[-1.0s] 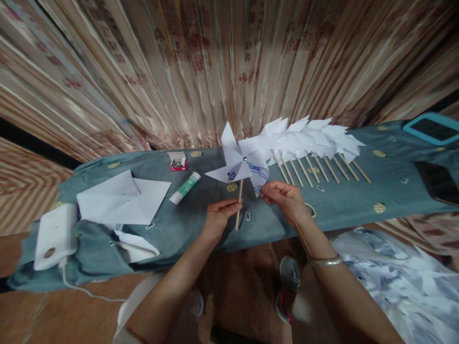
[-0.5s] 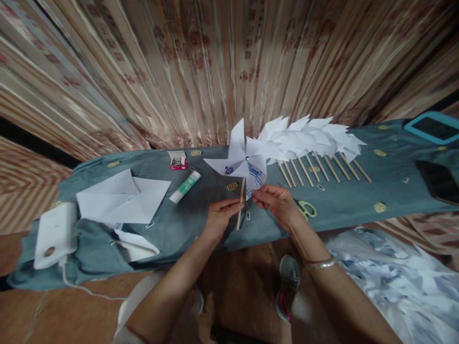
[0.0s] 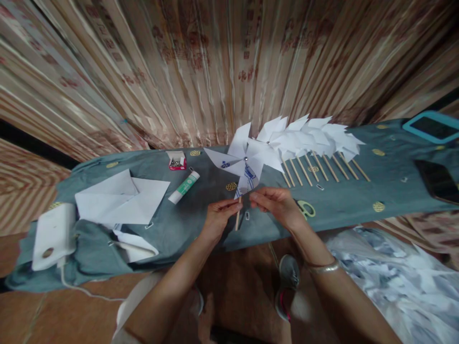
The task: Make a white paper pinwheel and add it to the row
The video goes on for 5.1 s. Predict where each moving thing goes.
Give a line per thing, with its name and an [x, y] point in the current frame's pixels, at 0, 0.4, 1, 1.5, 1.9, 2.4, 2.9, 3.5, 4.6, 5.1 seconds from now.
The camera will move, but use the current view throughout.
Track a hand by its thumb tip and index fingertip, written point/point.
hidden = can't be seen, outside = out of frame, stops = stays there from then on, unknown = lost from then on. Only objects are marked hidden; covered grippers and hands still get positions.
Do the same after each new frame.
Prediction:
white paper pinwheel with blue print on a wooden stick: [246, 162] [255, 167] [248, 164] [244, 161] [245, 162] [249, 163] [252, 161] [262, 168] [258, 166] [255, 165]
left hand: [246, 205]/[242, 201] [250, 211]/[246, 206] [245, 205]/[242, 202] [243, 203]/[240, 200] [244, 203]/[241, 200] [248, 205]/[244, 201] [252, 204]/[246, 200] [255, 210]/[252, 208] [255, 208]/[250, 205] [254, 208]/[250, 204]
right hand: [250, 194]/[252, 202] [291, 170]/[291, 170] [273, 178]/[276, 181] [261, 184]/[264, 190] [252, 191]/[257, 198] [244, 196]/[245, 203] [289, 173]/[287, 188] [300, 167]/[291, 172] [283, 174]/[284, 179] [277, 180]/[279, 187]

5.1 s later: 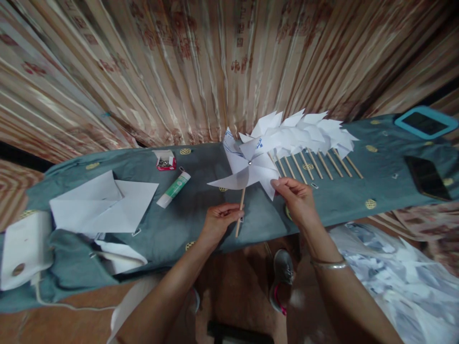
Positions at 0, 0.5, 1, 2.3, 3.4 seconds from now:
white paper pinwheel with blue print on a wooden stick: [249, 166] [248, 165] [249, 166] [245, 167] [252, 135]
left hand: [248, 213]/[243, 207] [247, 211]/[242, 205] [247, 212]/[242, 206] [245, 215]/[241, 208] [241, 202]/[238, 196]
right hand: [272, 182]/[273, 189] [261, 190]/[265, 201] [248, 196]/[252, 205] [273, 179]/[274, 181] [261, 179]/[268, 188]

